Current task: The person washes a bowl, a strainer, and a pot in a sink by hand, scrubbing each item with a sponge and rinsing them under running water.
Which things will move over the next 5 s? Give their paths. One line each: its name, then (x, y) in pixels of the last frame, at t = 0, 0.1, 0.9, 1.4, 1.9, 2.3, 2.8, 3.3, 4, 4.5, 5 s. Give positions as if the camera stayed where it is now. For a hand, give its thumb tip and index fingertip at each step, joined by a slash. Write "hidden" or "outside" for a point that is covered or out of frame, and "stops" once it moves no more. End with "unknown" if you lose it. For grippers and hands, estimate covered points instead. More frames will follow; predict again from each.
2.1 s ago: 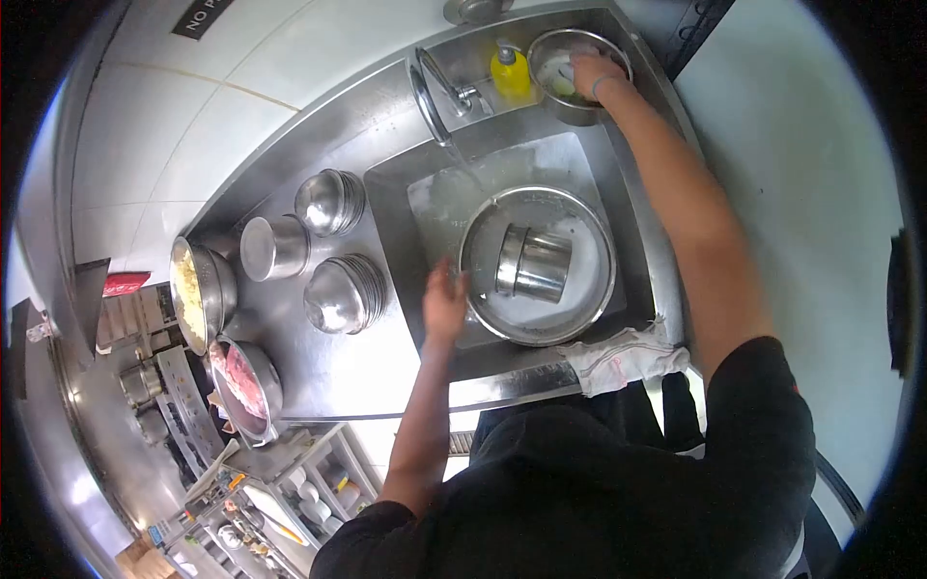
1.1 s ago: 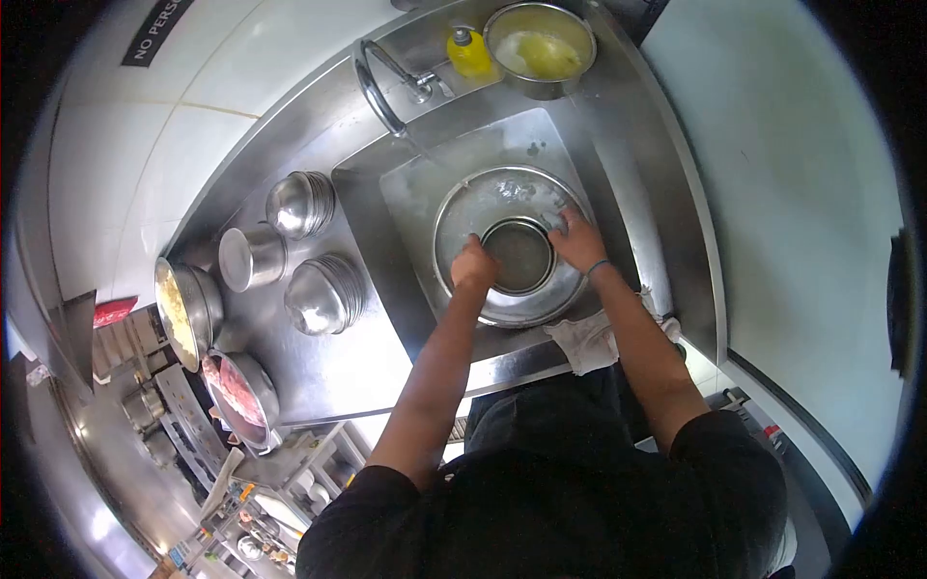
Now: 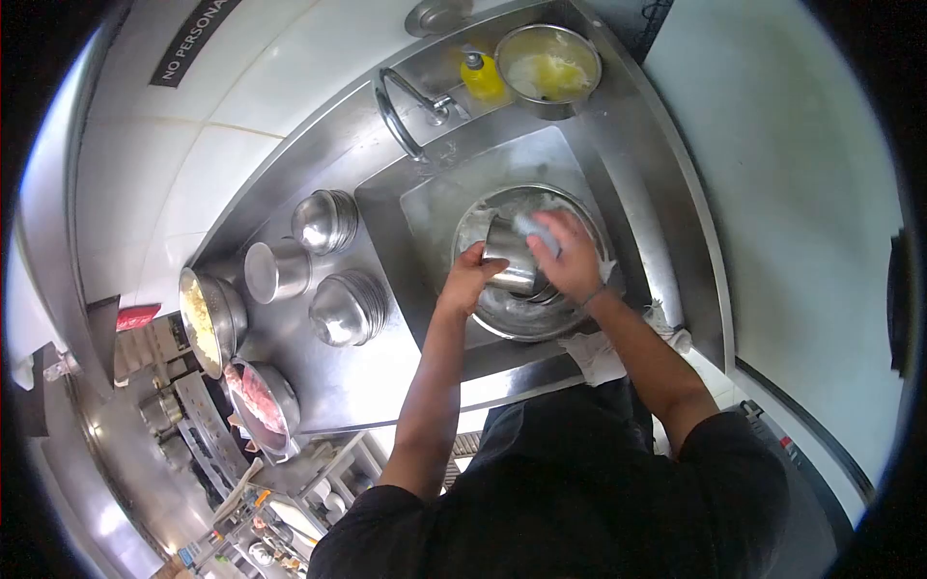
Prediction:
light blue sponge: (537, 232) (505, 269) (511, 237) (487, 239) (496, 203) (490, 250) (521, 213) (536, 207) (469, 235) (457, 203) (470, 212)
small steel pot: (513, 255) (514, 248) (476, 226) (487, 216) (512, 253) (491, 227) (493, 239) (494, 225) (485, 209) (485, 225) (492, 198)
left hand: (509, 267)/(510, 250) (508, 277)/(510, 253) (456, 223)/(479, 214) (437, 228)/(473, 210) (462, 222)/(481, 227) (448, 238)/(469, 226) (443, 239)/(463, 229) (436, 224)/(456, 217) (449, 215)/(443, 209) (444, 216)/(464, 210) (448, 188)/(453, 189)
right hand: (531, 245)/(535, 221) (511, 275)/(510, 247) (500, 249)/(505, 229) (491, 261)/(480, 233) (505, 201)/(501, 202) (505, 253)/(499, 231) (517, 231)/(522, 209) (512, 202)/(502, 205) (474, 256)/(469, 241) (471, 213)/(472, 211) (474, 227)/(469, 215)

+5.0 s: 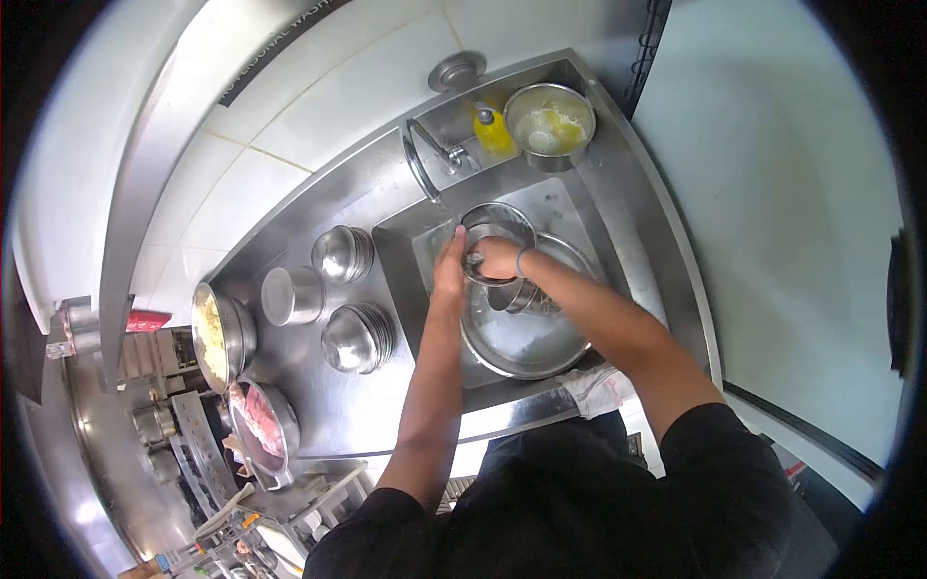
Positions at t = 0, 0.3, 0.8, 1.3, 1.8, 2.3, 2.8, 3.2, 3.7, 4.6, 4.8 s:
light blue sponge: (477, 256) (522, 154) (552, 129) stops
small steel pot: (497, 240) (495, 208) (452, 213) (461, 204) (469, 209) (478, 211) (475, 213) (486, 209) (512, 141) (488, 206) (449, 214)
left hand: (459, 230)/(463, 233) (472, 193)/(458, 197) (430, 179)/(428, 188) (421, 240)/(453, 218) (450, 236)/(481, 210) (450, 232)/(472, 218) (446, 232)/(469, 217) (449, 220)/(473, 204) (450, 193)/(475, 186) (433, 202)/(460, 188) (407, 236)/(427, 213)
right hand: (480, 267)/(476, 256) (515, 167)/(518, 150) (425, 217)/(429, 220) (444, 237)/(449, 225) (482, 253)/(498, 235) (490, 249)/(510, 228) (485, 245)/(505, 225) (496, 237)/(517, 218) (543, 139)/(544, 152) (523, 202)/(492, 232) (487, 203)/(471, 239)

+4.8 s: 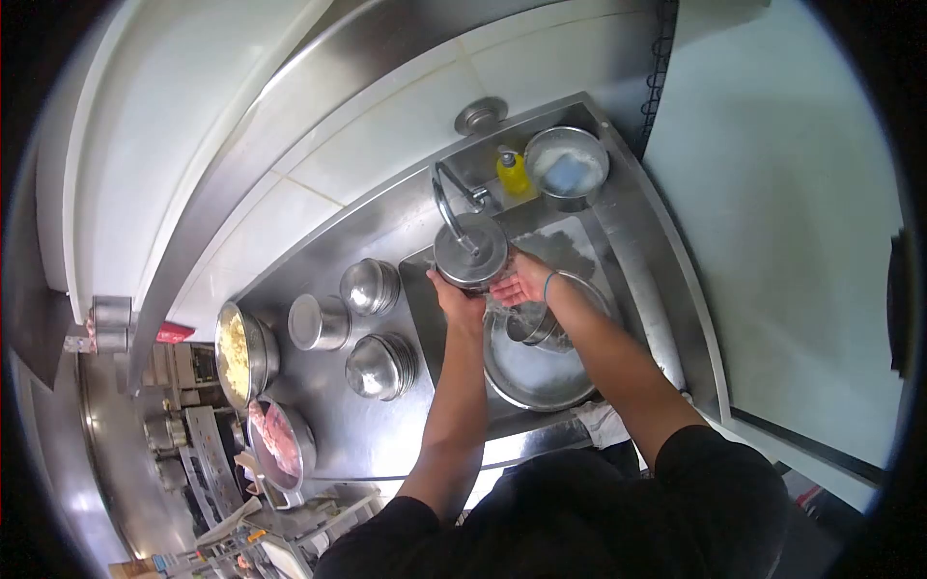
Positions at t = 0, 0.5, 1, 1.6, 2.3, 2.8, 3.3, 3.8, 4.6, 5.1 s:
light blue sponge: (566, 172) (566, 172) (566, 172) (566, 172) (566, 172) (553, 172) (553, 152) (549, 146) (578, 305) (577, 314)
small steel pot: (472, 252) (508, 257) (483, 297) (468, 260) (478, 315) (310, 400) (343, 407) stops
small steel pot: (555, 334) (555, 334) (555, 334) (555, 334) (555, 334) (555, 334) (555, 334) (536, 320) (538, 329) (537, 333)
left hand: (432, 271)/(452, 250) (459, 249)/(485, 242) (461, 260)/(466, 252) (465, 268)/(476, 260) (471, 356)/(437, 318) (321, 419)/(332, 416) (339, 425)/(374, 429) (506, 349)/(493, 325) (507, 330)/(501, 327) (506, 340)/(503, 331)
right hand: (508, 242)/(493, 276) (540, 229)/(511, 250) (484, 270)/(483, 268) (488, 271)/(491, 263) (513, 321)/(505, 276) (568, 174)/(547, 152) (559, 160)/(564, 146) (543, 159)/(560, 139) (567, 304)/(580, 287) (565, 323)/(579, 305)

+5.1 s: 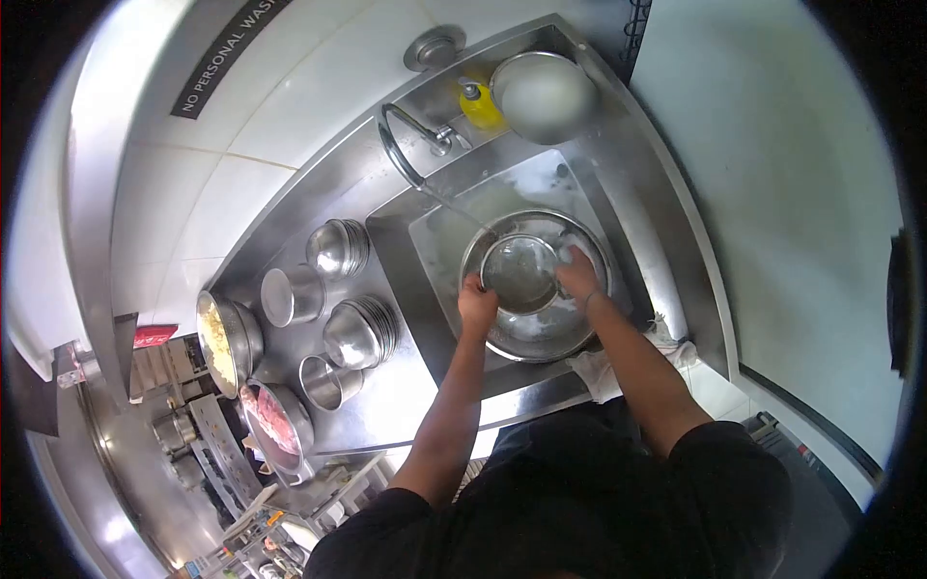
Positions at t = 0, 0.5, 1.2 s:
light blue sponge: (565, 256) (576, 255) (490, 182)
small steel pot: (520, 274) (529, 280) (463, 228)
left hand: (489, 290)/(485, 280) (496, 297)/(496, 286) (492, 244)/(486, 245)
right hand: (553, 267)/(567, 246) (564, 268)/(577, 239) (474, 198)/(492, 173)

